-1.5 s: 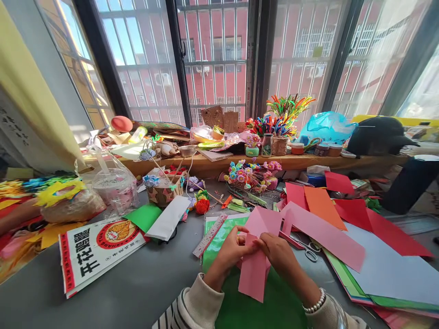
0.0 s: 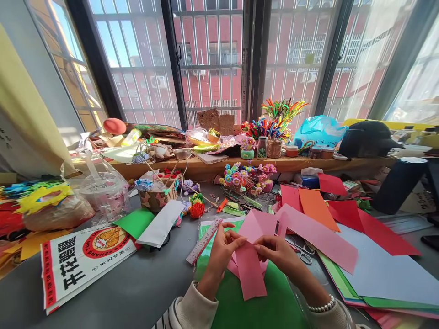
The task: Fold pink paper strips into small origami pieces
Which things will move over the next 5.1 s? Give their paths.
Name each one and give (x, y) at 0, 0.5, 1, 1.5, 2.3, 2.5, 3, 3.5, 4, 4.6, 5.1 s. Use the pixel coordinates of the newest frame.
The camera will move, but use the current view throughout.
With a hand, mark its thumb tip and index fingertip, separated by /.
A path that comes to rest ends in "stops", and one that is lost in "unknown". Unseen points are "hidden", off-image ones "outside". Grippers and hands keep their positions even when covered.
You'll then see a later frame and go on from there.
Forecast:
folded pink paper strip: (250, 269) (250, 267) (250, 268) (250, 268) (248, 263) (248, 264) (249, 271) (246, 224) (240, 226) (241, 223) (246, 227)
left hand: (246, 236)/(234, 227) (246, 236)/(235, 228) (248, 240)/(236, 227) (247, 238)/(235, 227) (249, 241)/(238, 228) (249, 240)/(238, 227) (255, 248)/(243, 231) (247, 237)/(235, 226) (244, 234)/(234, 223) (245, 235)/(234, 224) (250, 239)/(237, 224)
right hand: (253, 246)/(252, 251) (253, 242)/(251, 250) (251, 246)/(248, 252) (257, 242)/(252, 245) (256, 242)/(257, 251) (257, 243)/(257, 250) (258, 240)/(255, 243) (260, 231)/(266, 236) (249, 242)/(248, 250) (253, 236)/(250, 249) (258, 243)/(250, 243)

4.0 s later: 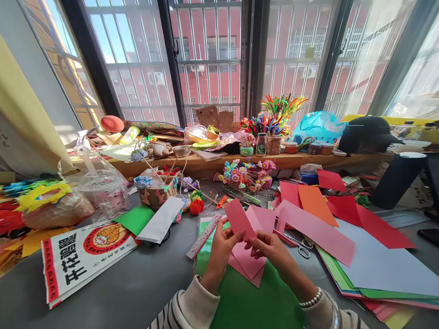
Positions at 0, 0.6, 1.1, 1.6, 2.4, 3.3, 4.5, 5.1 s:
folded pink paper strip: (239, 221) (240, 219) (246, 222) (252, 219) (248, 218) (246, 218) (245, 218) (247, 222)
left hand: (243, 229)/(233, 218) (244, 230)/(233, 219) (249, 234)/(236, 220) (249, 234)/(237, 218) (253, 238)/(238, 218) (252, 237)/(240, 221) (252, 237)/(239, 224) (254, 240)/(241, 226)

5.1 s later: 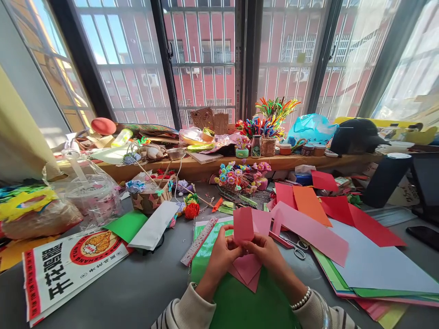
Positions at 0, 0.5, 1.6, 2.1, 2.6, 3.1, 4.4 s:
folded pink paper strip: (244, 226) (246, 225) (253, 224) (254, 224) (240, 244) (245, 249) (244, 255)
left hand: (251, 244)/(237, 230) (253, 247)/(239, 232) (250, 245)/(237, 232) (250, 244)/(242, 229) (241, 234)/(242, 234) (244, 238)/(246, 244) (241, 233)/(242, 243)
right hand: (243, 242)/(240, 246) (249, 234)/(248, 249) (249, 233)/(249, 245) (252, 233)/(250, 241) (245, 239)/(246, 247) (250, 234)/(250, 233) (250, 243)/(241, 238)

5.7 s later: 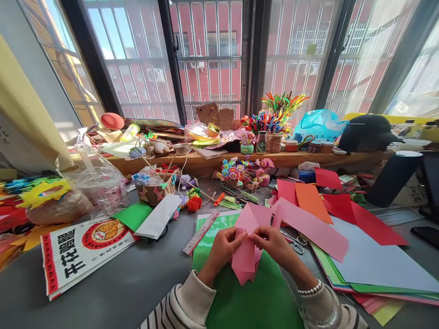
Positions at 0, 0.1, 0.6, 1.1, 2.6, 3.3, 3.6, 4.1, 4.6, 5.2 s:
folded pink paper strip: (244, 257) (244, 255) (244, 255) (245, 257) (239, 222) (243, 220) (244, 220) stops
left hand: (247, 234)/(243, 243) (247, 232)/(246, 241) (249, 239)/(248, 244) (249, 240)/(247, 245) (243, 228)/(235, 222) (240, 227)/(232, 216) (241, 228)/(231, 216) (242, 228)/(234, 216) stops

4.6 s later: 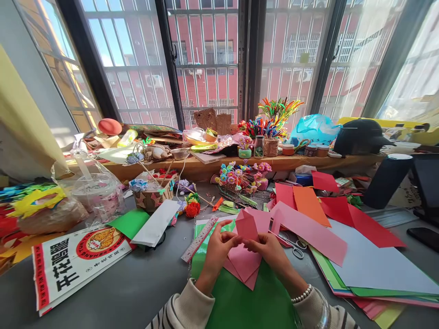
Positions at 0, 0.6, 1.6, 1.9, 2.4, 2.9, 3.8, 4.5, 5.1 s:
folded pink paper strip: (246, 226) (247, 227) (238, 224) (242, 225) (244, 224) (245, 223) (242, 224) (241, 224) (241, 233)
left hand: (242, 236)/(232, 223) (243, 235)/(234, 223) (236, 230)/(226, 220) (238, 231)/(227, 220) (239, 233)/(230, 221) (243, 235)/(233, 221) (241, 234)/(231, 220) (240, 232)/(230, 220) (232, 225)/(236, 226)
right hand: (245, 239)/(245, 247) (245, 239)/(246, 248) (254, 232)/(248, 222) (247, 241)/(242, 241) (247, 235)/(244, 232) (248, 233)/(247, 236) (247, 233)/(246, 235) (249, 231)/(248, 229) (244, 241)/(245, 246)

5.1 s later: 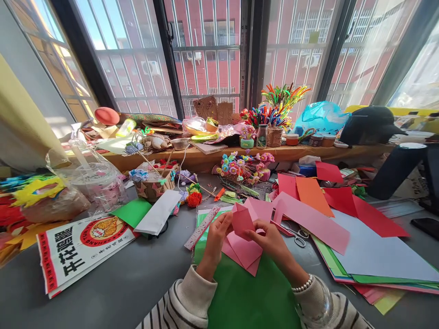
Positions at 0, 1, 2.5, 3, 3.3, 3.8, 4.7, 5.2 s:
folded pink paper strip: (242, 222) (252, 247) (255, 235) (247, 215) (243, 210) stops
left hand: (233, 215)/(237, 215) (251, 231)/(255, 235) (249, 229)/(251, 236) (243, 222)/(244, 228) (239, 220)/(243, 225) (244, 223)/(247, 227) (249, 228)/(250, 234) (249, 226)/(250, 233)
right hand: (246, 230)/(246, 234) (252, 222)/(251, 228) (264, 213)/(263, 221) (267, 214)/(263, 207) (250, 228)/(242, 226) (250, 225)/(249, 225) (251, 223)/(250, 223) (251, 223)/(245, 229)

